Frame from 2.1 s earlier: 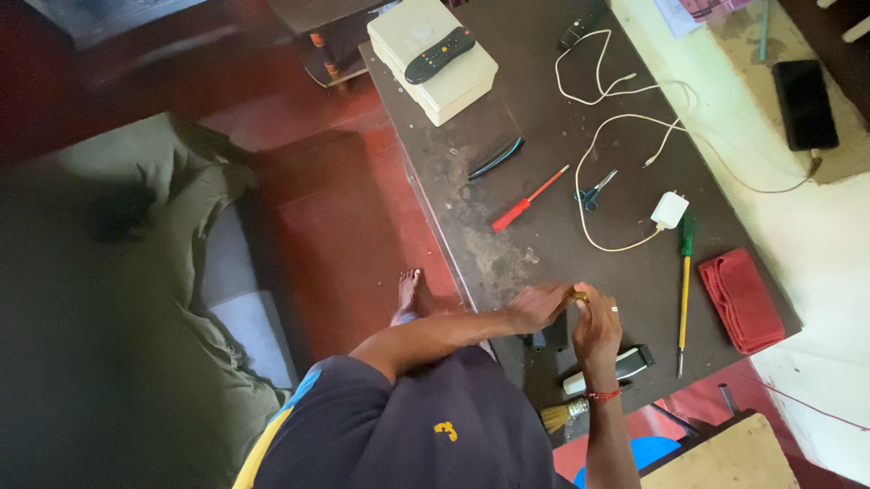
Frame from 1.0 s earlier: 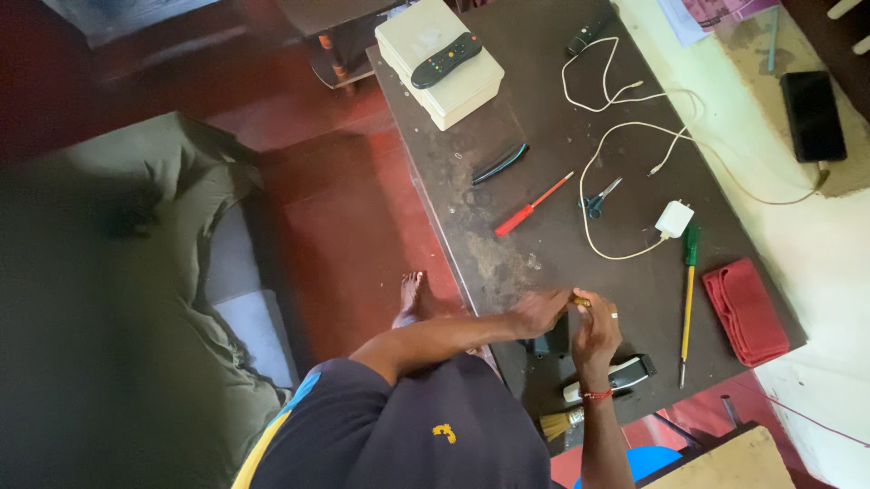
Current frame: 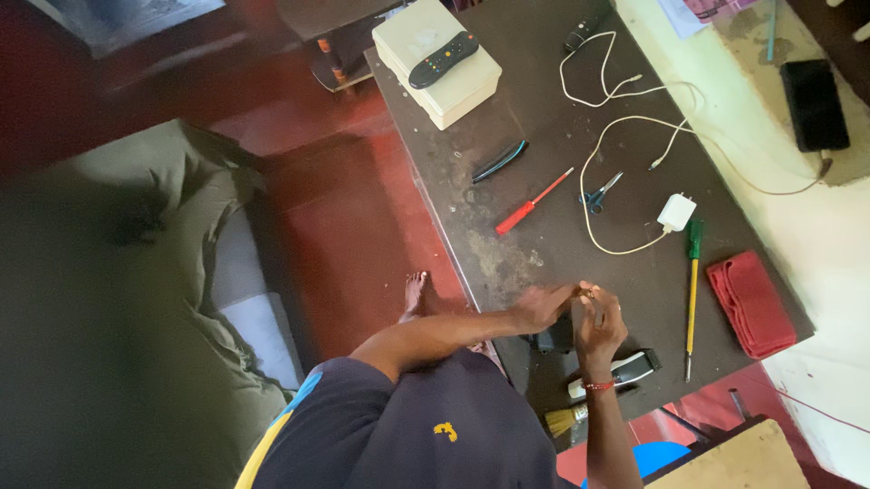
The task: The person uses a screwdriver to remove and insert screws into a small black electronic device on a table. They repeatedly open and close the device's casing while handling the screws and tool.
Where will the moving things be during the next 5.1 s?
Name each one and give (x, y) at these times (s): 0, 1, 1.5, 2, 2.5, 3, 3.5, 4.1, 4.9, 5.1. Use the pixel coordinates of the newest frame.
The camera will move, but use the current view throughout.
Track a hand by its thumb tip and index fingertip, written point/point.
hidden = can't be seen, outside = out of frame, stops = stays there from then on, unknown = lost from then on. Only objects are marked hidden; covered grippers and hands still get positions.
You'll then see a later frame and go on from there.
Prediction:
black battery pack with red button: (553, 333) (556, 333) (555, 331) (557, 331) (559, 329) (556, 330) (560, 327) (558, 326) (565, 316) (564, 312)
left hand: (568, 305)/(579, 287) (568, 305)/(582, 287) (569, 302)/(576, 283) (580, 306)/(578, 287) (578, 299)/(579, 288) (575, 308)/(585, 286) (575, 297)/(582, 281) (573, 296)/(583, 285) (574, 311)/(566, 276) (571, 318)/(562, 277)

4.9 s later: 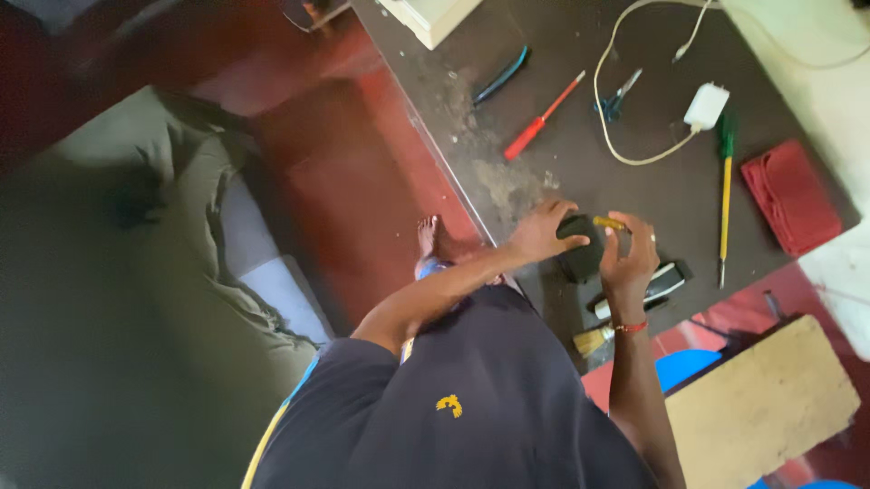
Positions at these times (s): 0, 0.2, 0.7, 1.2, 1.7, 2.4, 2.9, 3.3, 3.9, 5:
small yellow-handled screwdriver: (606, 223) (602, 219) (625, 251) (613, 258) (607, 281) (610, 276) stops
black battery pack with red button: (578, 249) (577, 243) (583, 221) (582, 225) (572, 255) (560, 256) stops
left hand: (586, 242)/(573, 206) (584, 249)/(569, 207) (581, 241)/(590, 192) (583, 254)/(590, 208) (606, 253)/(608, 256) (602, 268)/(597, 262) (603, 271)/(601, 268) (607, 268)/(606, 263) (601, 271)/(597, 265) (599, 266)/(590, 260)
right hand: (612, 231)/(615, 216) (610, 229)/(614, 216) (628, 262)/(643, 268) (619, 270)/(617, 269) (615, 291)/(605, 296) (611, 281)/(618, 282) (621, 278)/(610, 286) (623, 275)/(607, 287) (610, 281)/(615, 274) (615, 275)/(606, 282)

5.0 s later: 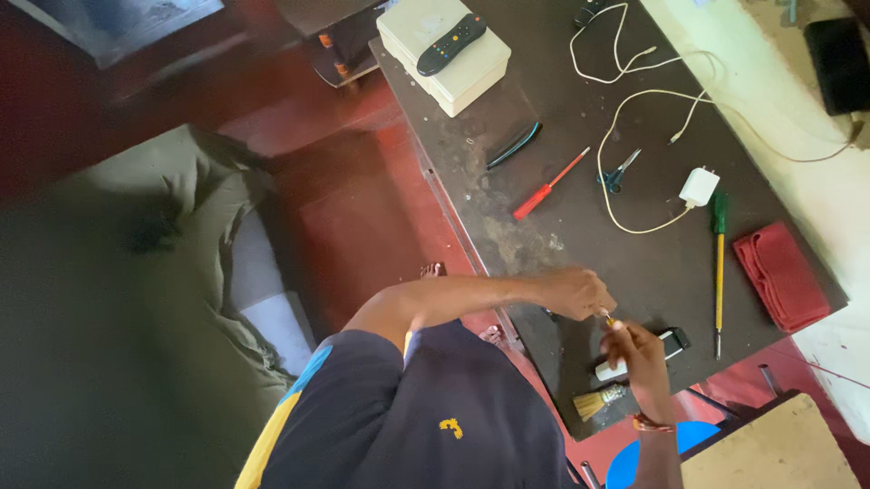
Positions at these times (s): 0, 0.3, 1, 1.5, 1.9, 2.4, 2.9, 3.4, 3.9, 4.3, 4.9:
right hand: (615, 326)/(606, 332) (604, 327)/(608, 328) (606, 323)/(611, 326) (617, 323)/(604, 334) (608, 325)/(613, 315) (611, 319)/(612, 325) (613, 315)/(605, 327) (615, 319)/(613, 325) (613, 323)/(618, 321) (620, 319)/(618, 328) (613, 322)/(617, 320)

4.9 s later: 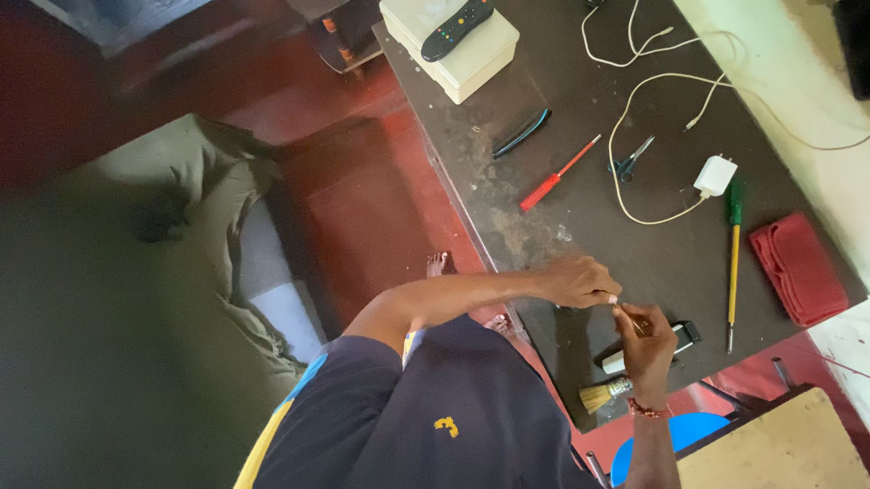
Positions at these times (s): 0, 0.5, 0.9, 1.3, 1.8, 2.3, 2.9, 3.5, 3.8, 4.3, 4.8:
small yellow-handled screwdriver: (624, 311) (615, 310) (619, 311) (612, 310) (621, 309) (617, 310) (607, 325) (629, 320) (612, 318) (635, 311) (626, 293)
black battery pack with red button: (571, 293) (565, 294) (566, 294) (566, 291) (566, 292) (563, 291) (565, 291) (562, 268) (565, 272) (566, 241) (572, 243)
left hand: (612, 300)/(605, 296) (606, 299)/(600, 294) (607, 297)/(597, 293) (603, 295)/(598, 294) (605, 298)/(603, 293) (604, 289)/(601, 287) (575, 264)/(576, 263) (543, 291)/(559, 236) (540, 290)/(560, 242) (548, 264)/(553, 206) (553, 264)/(579, 217)
right hand: (619, 311)/(623, 309) (627, 306)/(613, 322) (611, 313)/(621, 310) (623, 309)/(608, 324) (619, 310)/(621, 306) (610, 311)/(617, 307) (621, 319)/(616, 326) (646, 320)/(642, 326) (628, 317)/(624, 323) (643, 313)/(645, 315) (631, 299)/(646, 299)

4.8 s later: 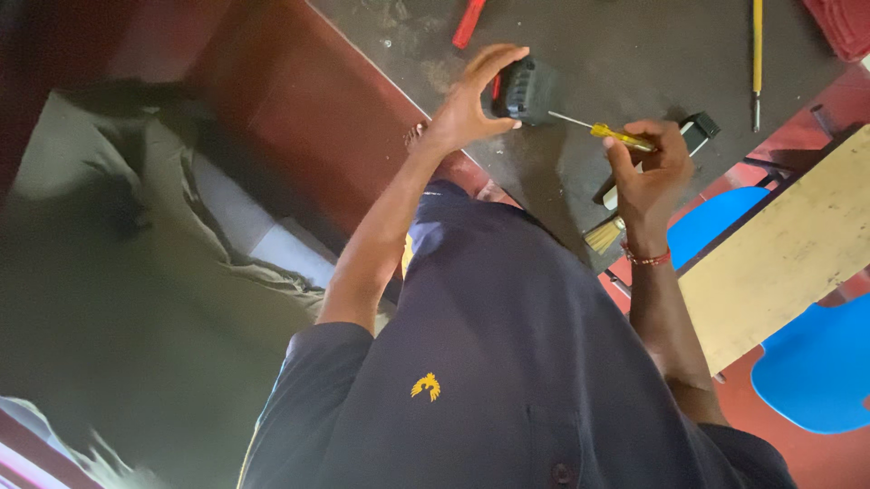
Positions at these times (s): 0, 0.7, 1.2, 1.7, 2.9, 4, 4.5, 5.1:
small yellow-handled screwdriver: (602, 130) (594, 141) (581, 146) (589, 156) (593, 153) (593, 149) (588, 152) (586, 150)
black battery pack with red button: (525, 91) (540, 94) (539, 101) (543, 128) (533, 177) (528, 175) (524, 171) (524, 168)
left hand: (512, 126)/(522, 52) (537, 137)/(555, 40) (536, 145)/(555, 61) (560, 169)/(579, 108) (572, 139)/(570, 144) (566, 139)/(567, 150) (566, 140)/(563, 146) (564, 145)/(557, 149)
right hand: (610, 135)/(629, 129) (610, 141)/(611, 142) (597, 146)/(597, 150) (598, 160)/(601, 154) (595, 153)/(595, 155) (597, 148)/(590, 151) (587, 158)/(587, 150) (589, 144)/(583, 151)

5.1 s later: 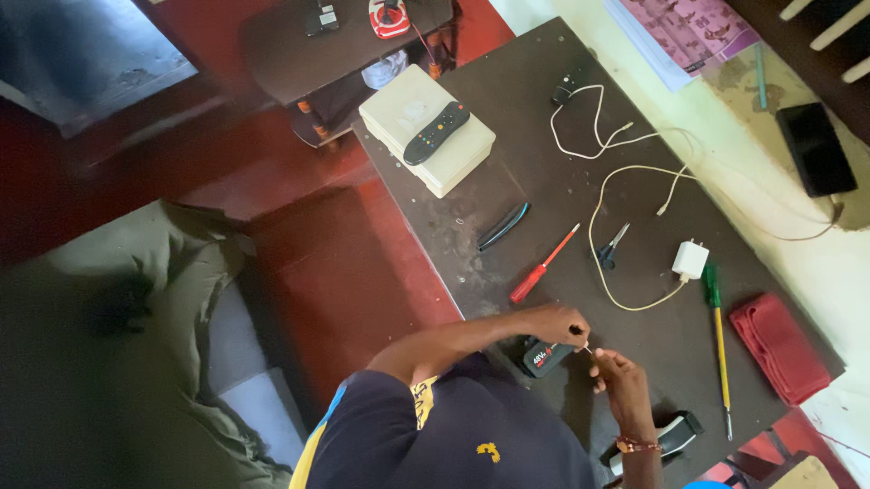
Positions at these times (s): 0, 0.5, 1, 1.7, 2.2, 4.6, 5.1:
small yellow-handled screwdriver: (597, 357) (596, 355) (602, 345) (589, 311) (597, 298) hidden hidden
black battery pack with red button: (546, 353) (542, 345) (540, 339) (546, 312) (545, 315) hidden hidden
left hand: (583, 347)/(576, 348) (580, 341)/(573, 344) (578, 345)/(579, 333) (561, 314)/(568, 298) (567, 311)/(576, 295) unknown
right hand: (600, 354)/(594, 357) (602, 360)/(599, 353) (597, 344)/(601, 340) (584, 315)/(590, 306) (592, 303)/(609, 290) (586, 323)/(584, 323) (602, 327)/(602, 340)

